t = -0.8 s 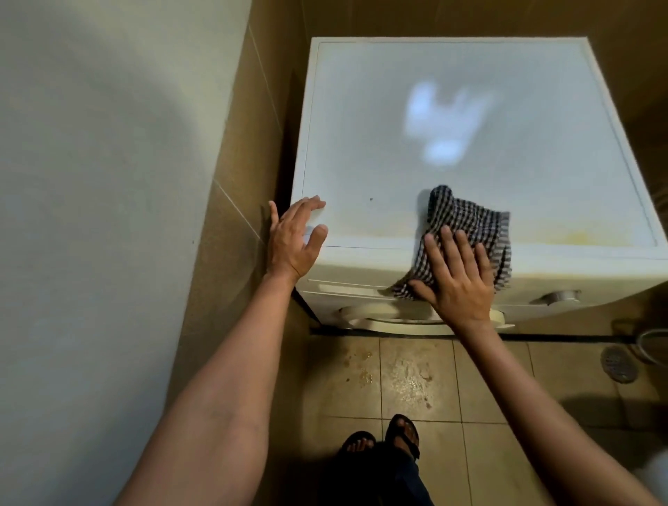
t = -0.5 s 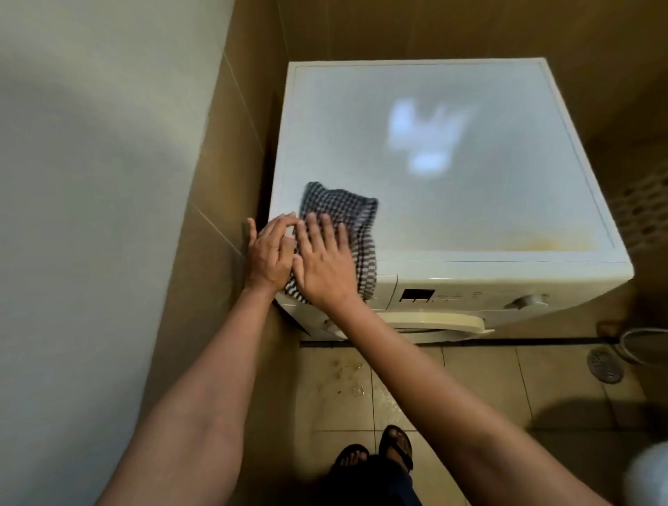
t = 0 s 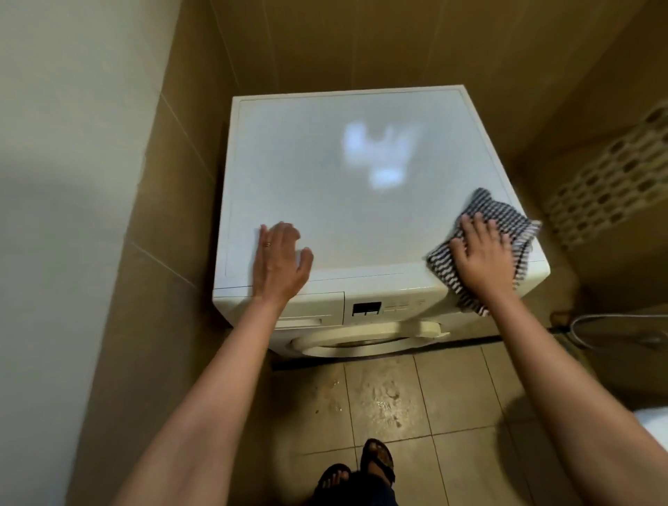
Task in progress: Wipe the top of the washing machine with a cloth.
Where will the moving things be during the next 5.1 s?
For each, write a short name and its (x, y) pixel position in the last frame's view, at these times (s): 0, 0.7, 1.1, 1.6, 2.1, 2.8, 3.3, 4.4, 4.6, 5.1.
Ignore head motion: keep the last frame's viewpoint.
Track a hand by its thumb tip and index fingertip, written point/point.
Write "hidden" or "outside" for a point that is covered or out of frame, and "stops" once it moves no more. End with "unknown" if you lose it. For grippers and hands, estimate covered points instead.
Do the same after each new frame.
black-and-white checkered cloth: (484, 248) (373, 251) (489, 203) (350, 226) (476, 170) (276, 193) (350, 252) (551, 264) (496, 236) (390, 238)
left hand: (302, 247)/(295, 242) (326, 242)/(313, 226) (328, 238)/(311, 221) (326, 239)/(301, 215) (298, 188)/(278, 180) (243, 197)/(228, 201) (298, 247)/(283, 240) (349, 267)/(347, 267) (367, 247)/(377, 263) (378, 244)/(381, 231)
right hand: (457, 237)/(467, 217) (346, 260)/(340, 233) (463, 192)/(481, 179) (323, 239)/(315, 216) (447, 160)/(467, 152) (246, 204)/(244, 183) (335, 301)/(322, 258) (574, 223)/(546, 230) (545, 211)/(507, 208) (433, 187)/(411, 209)

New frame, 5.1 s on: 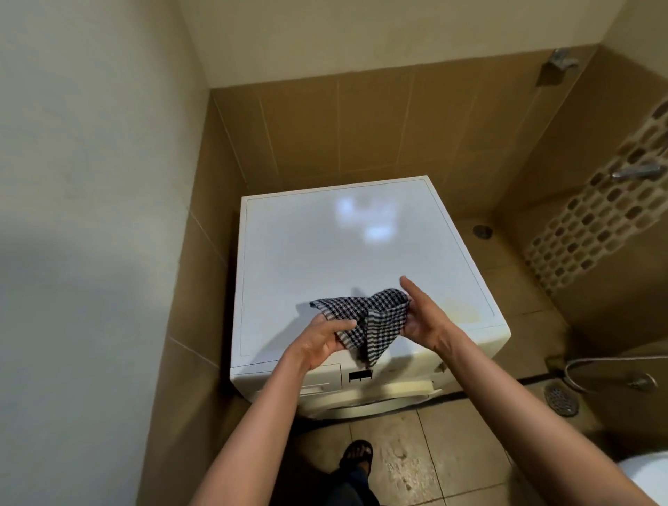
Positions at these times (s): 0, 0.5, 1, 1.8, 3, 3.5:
black-and-white checkered cloth: (367, 321) (359, 305) (371, 279) (440, 230) outside hidden
left hand: (359, 327)/(361, 314) (337, 310)/(338, 288) (332, 277)/(355, 273) (397, 216)/(419, 211) outside outside
right hand: (396, 281)/(381, 298) (396, 316)/(369, 293) (397, 278)/(383, 268) (479, 207)/(475, 200) outside unknown

